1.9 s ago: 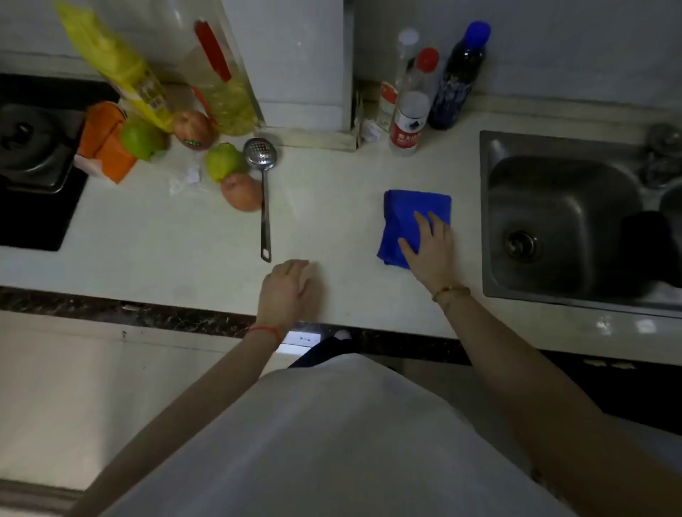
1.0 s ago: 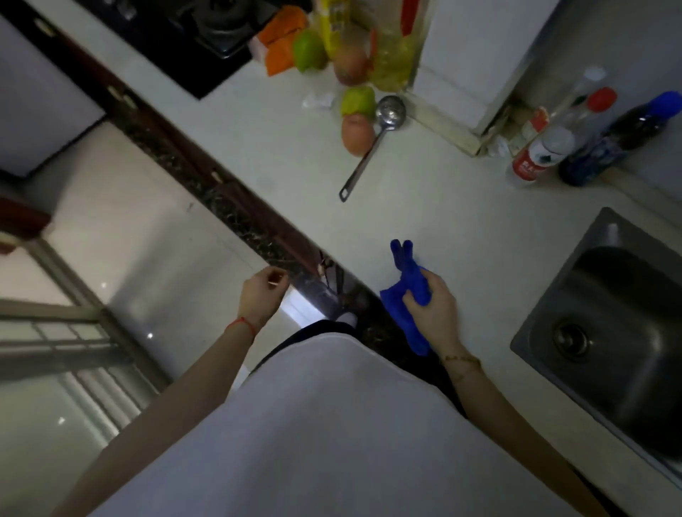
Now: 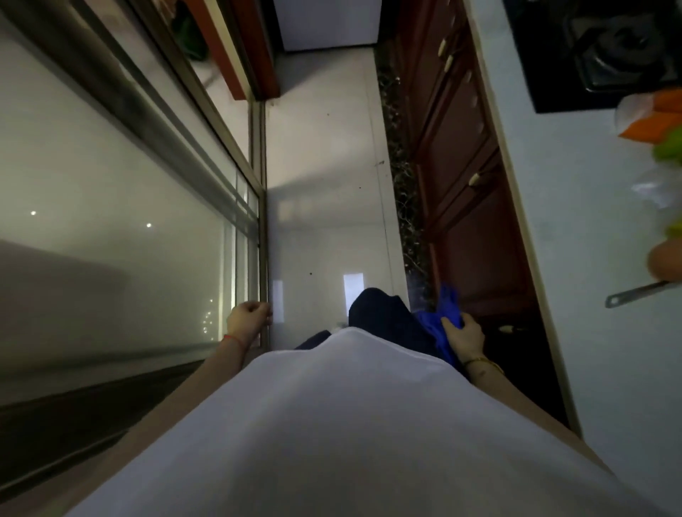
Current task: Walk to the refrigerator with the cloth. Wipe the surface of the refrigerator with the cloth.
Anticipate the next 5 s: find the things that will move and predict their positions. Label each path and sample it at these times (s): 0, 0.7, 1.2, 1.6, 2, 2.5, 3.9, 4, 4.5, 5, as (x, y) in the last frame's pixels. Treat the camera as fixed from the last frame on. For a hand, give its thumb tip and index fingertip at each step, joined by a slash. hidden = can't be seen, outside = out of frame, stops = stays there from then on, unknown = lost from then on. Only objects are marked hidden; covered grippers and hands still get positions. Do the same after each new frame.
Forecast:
blue cloth: (441, 322) (407, 97) outside outside outside outside outside outside outside outside
left hand: (267, 309)/(272, 317) (262, 142)/(263, 154) (239, 24)/(243, 36) outside outside outside outside outside outside outside
right hand: (444, 322)/(449, 320) (407, 86)/(411, 91) outside outside outside outside outside outside outside outside

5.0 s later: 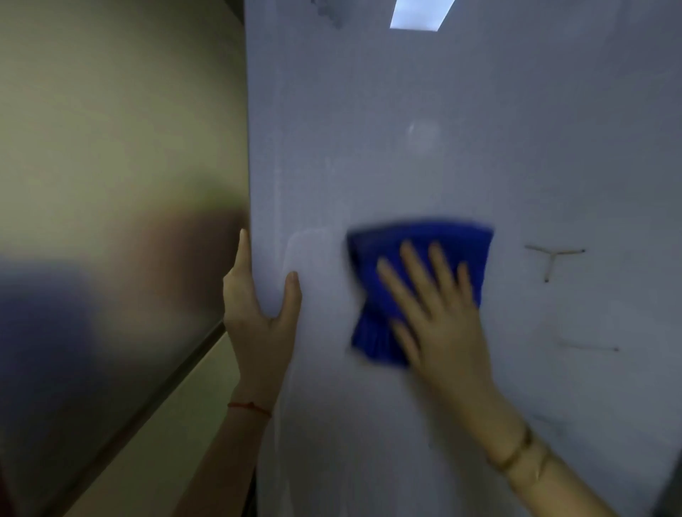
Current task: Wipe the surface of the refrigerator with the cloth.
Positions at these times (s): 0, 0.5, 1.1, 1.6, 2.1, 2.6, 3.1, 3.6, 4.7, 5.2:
blue cloth: (417, 286) (415, 354) (415, 349) (427, 299) (454, 220) (468, 245) (552, 246) (543, 236) (574, 181) (586, 278)
left hand: (289, 272)/(237, 237) (294, 300)/(239, 264) (296, 300)/(240, 263) (296, 299)/(239, 262) (298, 282)/(240, 245) (302, 267)/(244, 229) (303, 267)/(244, 230) (316, 270)/(266, 239) (351, 275)/(310, 241) (360, 307)/(326, 274)
right hand: (395, 312)/(390, 262) (397, 379)/(389, 336) (386, 363)/(397, 310) (408, 316)/(407, 267) (425, 236)/(431, 181) (449, 262)/(450, 211) (519, 259)/(537, 207) (511, 248)/(528, 196) (536, 195)/(560, 140) (549, 289)/(576, 245)

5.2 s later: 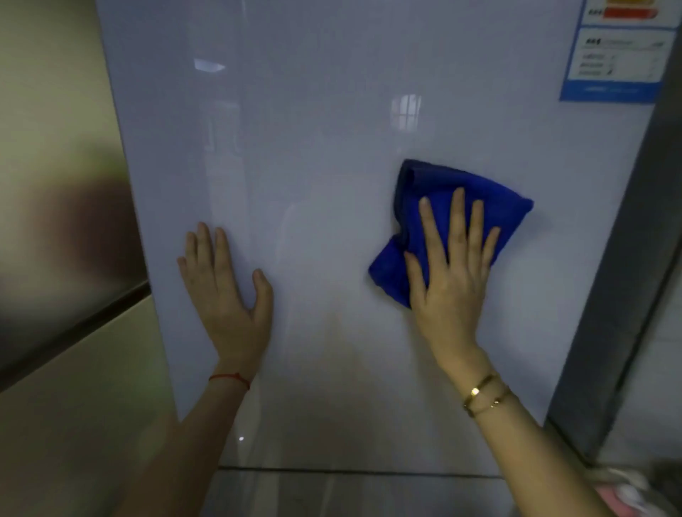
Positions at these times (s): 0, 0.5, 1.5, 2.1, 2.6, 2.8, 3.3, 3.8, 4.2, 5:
blue cloth: (445, 230) (478, 249) (358, 234) (433, 362) (338, 351) (382, 277) (310, 416) outside (295, 510) outside
left hand: (250, 266)/(211, 234) (252, 277)/(214, 245) (206, 299)/(171, 265) (204, 299)/(171, 266) (204, 309)/(167, 276) (203, 333)/(167, 301) (213, 401)/(181, 374) outside/(203, 501) outside/(203, 511) outside/(202, 516)
right hand: (416, 242)/(436, 199) (446, 261)/(472, 224) (328, 250)/(335, 206) (410, 370)/(426, 336) (330, 367)/(313, 331) (364, 291)/(359, 247) (306, 426)/(290, 399) outside/(269, 513) (274, 514)/(281, 490) outside

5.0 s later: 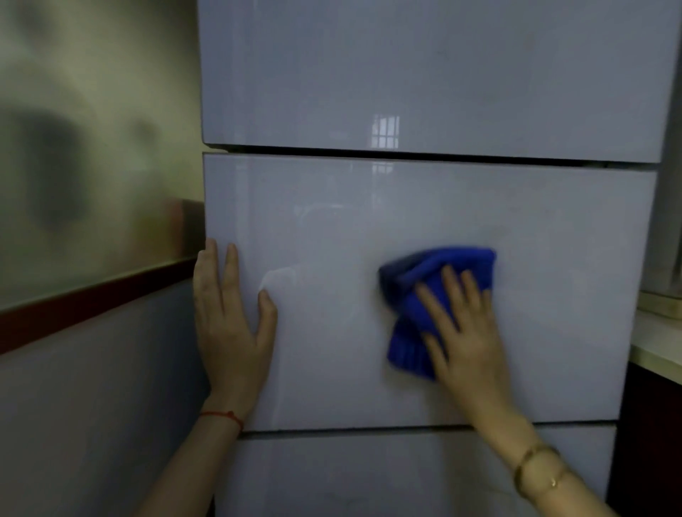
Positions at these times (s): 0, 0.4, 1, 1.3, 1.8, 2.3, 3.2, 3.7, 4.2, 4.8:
blue cloth: (436, 305) (377, 319) (416, 325) (476, 205) (476, 192) (418, 198) outside outside outside outside
left hand: (257, 288)/(224, 250) (258, 288)/(225, 250) (257, 289)/(223, 251) (258, 288)/(223, 251) (259, 289)/(223, 251) (258, 288)/(224, 251) (257, 504)/(221, 468) (252, 516)/(215, 488) outside/(217, 497) outside/(220, 496)
right hand: (425, 323)/(422, 280) (365, 339)/(356, 297) (401, 344)/(401, 300) (447, 218)/(471, 179) (446, 205)/(466, 161) (392, 211)/(406, 169) outside outside outside outside

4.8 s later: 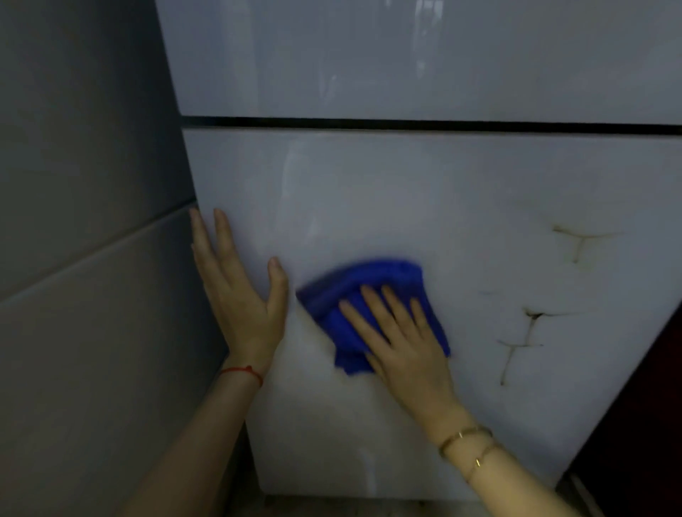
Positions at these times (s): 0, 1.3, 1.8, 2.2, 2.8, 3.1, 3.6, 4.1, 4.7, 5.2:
blue cloth: (374, 313) (419, 210) (450, 244) (423, 338) (495, 308) (545, 252) (529, 283) (506, 286) (438, 320) (373, 321)
right hand: (369, 337)/(354, 295) (397, 234)/(402, 178) (436, 274)/(434, 219) (413, 362)/(400, 315) (476, 331)/(487, 286) (506, 278)/(526, 236) (492, 303)/(519, 261) (469, 308)/(484, 265) (423, 339)/(414, 300) (367, 342)/(347, 307)

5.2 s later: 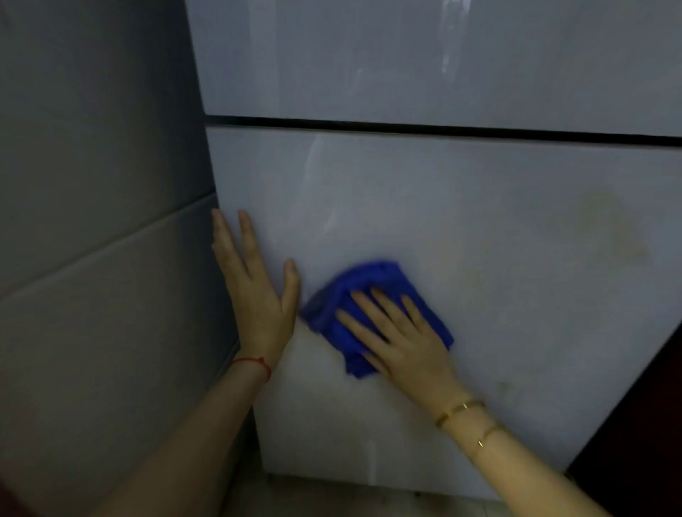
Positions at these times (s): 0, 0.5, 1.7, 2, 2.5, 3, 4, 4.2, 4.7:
blue cloth: (375, 316) (363, 277) (500, 358) (572, 283) (573, 289) (522, 365) (536, 295) (481, 332) (384, 284)
left hand: (286, 254)/(238, 216) (288, 258)/(240, 216) (322, 287)/(269, 254) (321, 286)/(269, 254) (323, 287)/(270, 252) (323, 288)/(270, 254) (322, 288)/(269, 254) (323, 291)/(272, 252) (284, 280)/(233, 237)
right hand: (369, 336)/(351, 300) (359, 303)/(339, 265) (476, 378)/(478, 345) (533, 294)/(568, 261) (536, 296)/(571, 262) (512, 394)/(505, 353) (496, 315)/(516, 271) (461, 355)/(461, 314) (375, 313)/(364, 268)

